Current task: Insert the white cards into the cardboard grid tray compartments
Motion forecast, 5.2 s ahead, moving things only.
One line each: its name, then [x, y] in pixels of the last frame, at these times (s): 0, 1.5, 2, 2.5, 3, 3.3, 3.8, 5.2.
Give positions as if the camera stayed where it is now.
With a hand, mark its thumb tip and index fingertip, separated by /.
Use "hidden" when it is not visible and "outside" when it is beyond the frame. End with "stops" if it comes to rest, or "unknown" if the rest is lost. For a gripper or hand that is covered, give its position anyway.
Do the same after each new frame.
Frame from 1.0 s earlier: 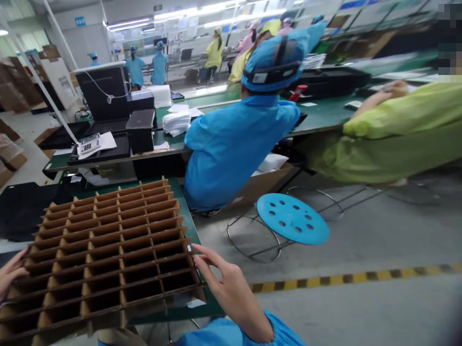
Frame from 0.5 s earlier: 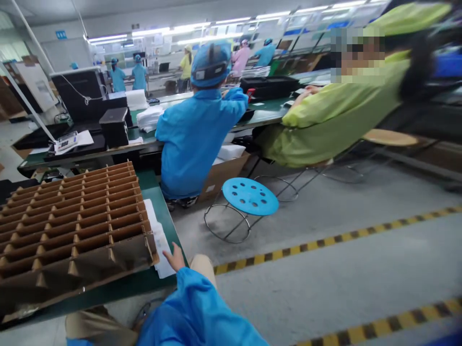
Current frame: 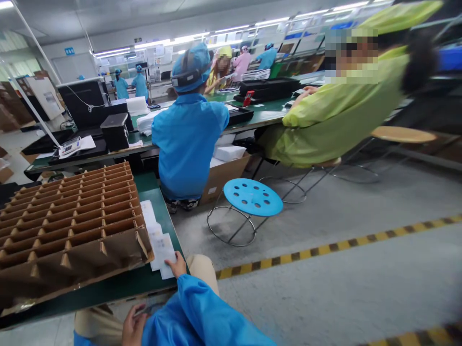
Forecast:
stack of white cards: [165, 255] [169, 250] [180, 277] [171, 294] [138, 310] [142, 311] [142, 314] hidden
white card: hidden hidden [159, 238] [159, 238] [162, 243] [174, 249] [156, 303] hidden
right hand: [167, 261]/[173, 256] [173, 256]/[177, 251] [189, 278]/[187, 272] [178, 301]/[178, 288] [164, 244]/[170, 243] [181, 258]/[187, 257] [164, 319]/[167, 304] unknown

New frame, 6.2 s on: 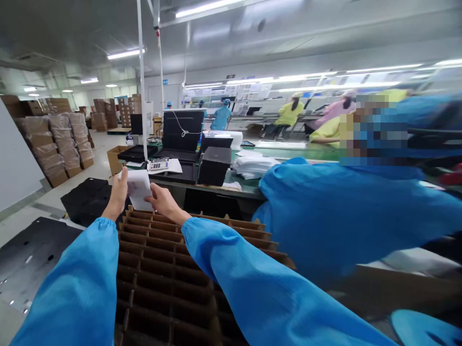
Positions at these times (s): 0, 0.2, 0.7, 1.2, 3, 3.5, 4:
stack of white cards: [139, 189] [139, 193] [139, 195] [145, 200] [146, 209] hidden hidden
right hand: [146, 201]/[150, 198] [145, 202]/[151, 199] [145, 204]/[146, 203] [144, 203]/[143, 191] [208, 196]/[197, 197] unknown

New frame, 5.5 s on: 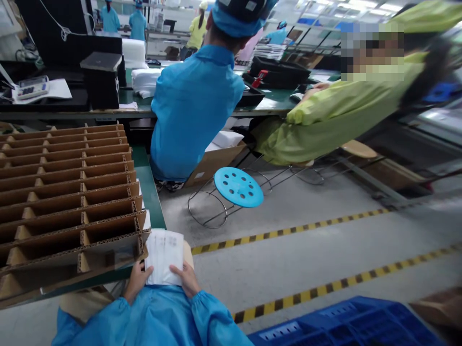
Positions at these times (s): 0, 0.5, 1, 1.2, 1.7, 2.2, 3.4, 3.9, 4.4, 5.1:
stack of white cards: [164, 257] [171, 256] [184, 255] [180, 268] [179, 277] [179, 286] [118, 287] [118, 338] hidden outside
right hand: [170, 267]/[172, 259] [180, 269]/[180, 261] [189, 268]/[188, 262] [188, 281]/[188, 270] [194, 292]/[192, 281] [189, 300]/[190, 286] [117, 289]/[119, 278] unknown

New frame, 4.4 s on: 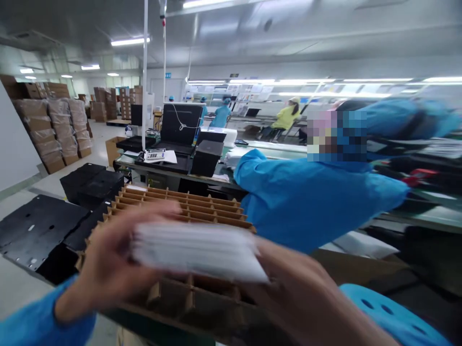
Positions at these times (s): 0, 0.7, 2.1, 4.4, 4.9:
stack of white cards: [196, 252] [130, 176] [136, 190] hidden hidden
stack of white cards: hidden hidden hidden [240, 316] [248, 336]
left hand: [171, 285]/[160, 232] [121, 163]/[120, 159] [134, 183]/[134, 183] [235, 334]/[228, 324] [239, 328]/[236, 329]
right hand: [224, 260]/[222, 257] [139, 181]/[139, 179] [136, 183]/[133, 185] [240, 323]/[249, 318] [251, 340]/[260, 341]

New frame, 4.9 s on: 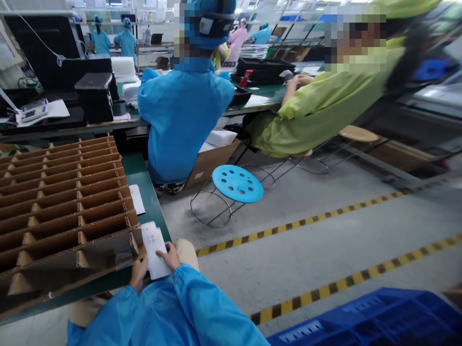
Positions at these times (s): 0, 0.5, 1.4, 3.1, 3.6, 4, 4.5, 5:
stack of white cards: [155, 251] [174, 273] [179, 287] [159, 263] [91, 288] outside outside outside
left hand: [148, 250]/[149, 251] [166, 275]/[164, 269] [163, 286]/[162, 272] [148, 258]/[152, 257] unknown
right hand: [157, 252]/[162, 248] [181, 278]/[183, 268] [190, 291]/[191, 278] [153, 269]/[156, 262] unknown

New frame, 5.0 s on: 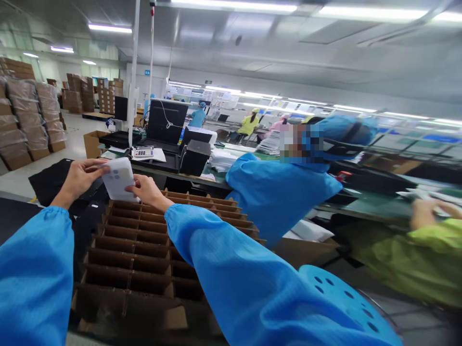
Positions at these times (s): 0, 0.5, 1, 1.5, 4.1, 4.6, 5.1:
stack of white cards: [120, 180] [130, 192] [130, 195] [130, 195] hidden [102, 183] [102, 183]
white card: hidden hidden hidden hidden [236, 247] [215, 255] [242, 320]
left hand: [112, 169]/[108, 165] [127, 188]/[125, 186] [126, 192]/[126, 193] [127, 199]/[125, 208] unknown
right hand: [127, 190]/[127, 186] [134, 186]/[130, 177] [133, 194]/[131, 195] [133, 204]/[133, 205] [258, 252]/[249, 247] [213, 253]/[214, 256] [244, 317]/[249, 319]

